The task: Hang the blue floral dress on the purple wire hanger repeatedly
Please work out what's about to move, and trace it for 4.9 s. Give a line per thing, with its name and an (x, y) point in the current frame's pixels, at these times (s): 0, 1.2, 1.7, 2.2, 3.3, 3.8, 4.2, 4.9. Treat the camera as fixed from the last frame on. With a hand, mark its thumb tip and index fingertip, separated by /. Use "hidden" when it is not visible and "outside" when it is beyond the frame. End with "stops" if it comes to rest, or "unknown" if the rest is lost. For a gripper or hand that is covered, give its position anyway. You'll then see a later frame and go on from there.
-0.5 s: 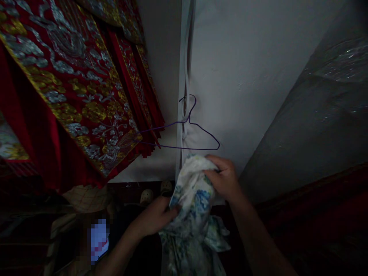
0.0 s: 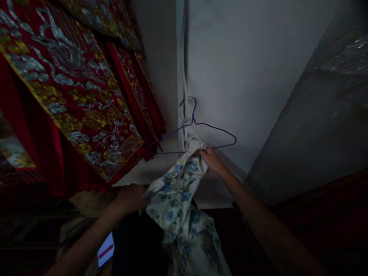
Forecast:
blue floral dress: (183, 211) (188, 207) (201, 192) (191, 183) (169, 217) (177, 184) (190, 188) (189, 183)
purple wire hanger: (193, 130) (194, 135) (194, 129) (190, 125) (159, 179) (176, 111) (187, 129) (187, 132)
left hand: (150, 198)/(147, 196) (147, 150)/(159, 145) (152, 135)/(152, 137) (152, 135)/(152, 142) (161, 178)/(152, 191) (152, 155)/(157, 146) (188, 182)/(191, 170) (185, 215)/(192, 218)
right hand: (197, 149)/(197, 154) (222, 165)/(219, 143) unknown

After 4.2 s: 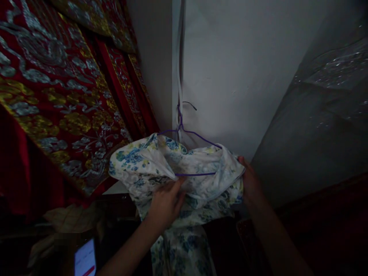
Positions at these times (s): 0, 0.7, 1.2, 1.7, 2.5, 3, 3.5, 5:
blue floral dress: (184, 199) (183, 193) (185, 191) (183, 208) (181, 218) (182, 230) (187, 218) (185, 266)
left hand: (182, 192)/(185, 179) (178, 230)/(185, 233) (183, 227)/(178, 215) (187, 152)/(169, 149) (183, 168)/(175, 160) (185, 186)/(186, 169) (164, 149)/(163, 145) unknown
right hand: (239, 155)/(232, 159) (186, 232)/(185, 229) (180, 229)/(178, 234) (190, 226)/(190, 230) (188, 164)/(188, 167) (218, 145)/(217, 151) unknown

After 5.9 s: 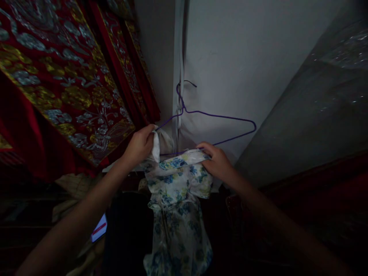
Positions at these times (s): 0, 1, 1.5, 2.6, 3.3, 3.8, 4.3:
blue floral dress: (178, 203) (189, 181) (185, 174) (173, 172) (173, 182) (173, 188) (182, 182)
purple wire hanger: (190, 123) (183, 118) (178, 112) (204, 100) (188, 116) stops
left hand: (152, 136)/(157, 138) (150, 131)/(153, 129) (145, 128)/(148, 134) (139, 161)/(153, 162) (157, 198)/(159, 187) (162, 202)/(146, 190) (183, 203)/(188, 207)

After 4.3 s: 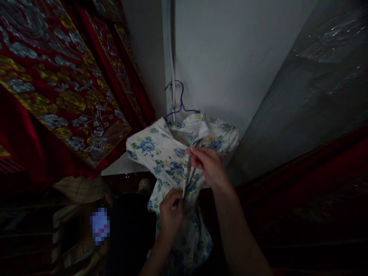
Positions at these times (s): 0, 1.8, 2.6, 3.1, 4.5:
blue floral dress: (178, 176) (183, 224) (181, 209) (178, 206) (170, 197)
purple wire hanger: (182, 111) (182, 111) (182, 111) (182, 111) (185, 121)
left hand: (181, 197)/(186, 201) (191, 195)/(197, 196) (166, 193)/(158, 199) (170, 200)/(170, 205) (150, 133)/(153, 119)
right hand: (189, 146)/(187, 154) (197, 176)/(180, 181) (203, 165)/(206, 173) (184, 147)/(180, 139) (197, 154)/(202, 157)

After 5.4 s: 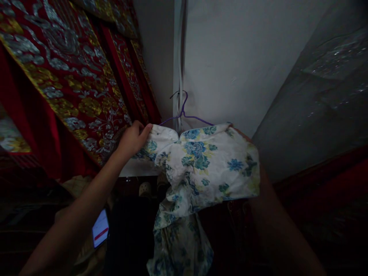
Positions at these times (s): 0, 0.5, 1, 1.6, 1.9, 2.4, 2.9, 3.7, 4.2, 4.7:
blue floral dress: (190, 184) (184, 183) (196, 174) (161, 213) (168, 214) (170, 209) (171, 182) (175, 191) (166, 183) (165, 181)
purple wire hanger: (184, 117) (187, 118) (205, 105) (146, 162) (163, 162) (158, 155) (169, 108) (176, 119) stops
left hand: (152, 125)/(146, 129) (145, 137)/(145, 140) (161, 132)/(166, 127) (144, 174)/(153, 177) (154, 165)/(159, 169) (147, 154)/(153, 153) (156, 148)/(145, 134) (157, 166)/(159, 170) (167, 190)/(170, 183) (162, 193)/(167, 183)

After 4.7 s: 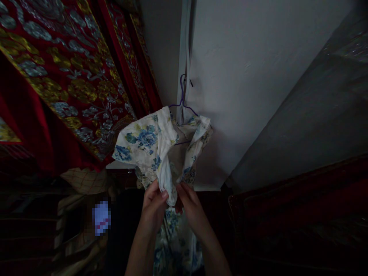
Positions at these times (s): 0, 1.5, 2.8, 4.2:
blue floral dress: (168, 176) (182, 186) (180, 193) (176, 218)
left hand: (165, 190)/(170, 179) (184, 172)/(186, 166) (159, 180)/(158, 177) (164, 186)/(177, 185)
right hand: (177, 184)/(176, 197) (189, 123)/(186, 135) (187, 185)/(186, 196) unknown

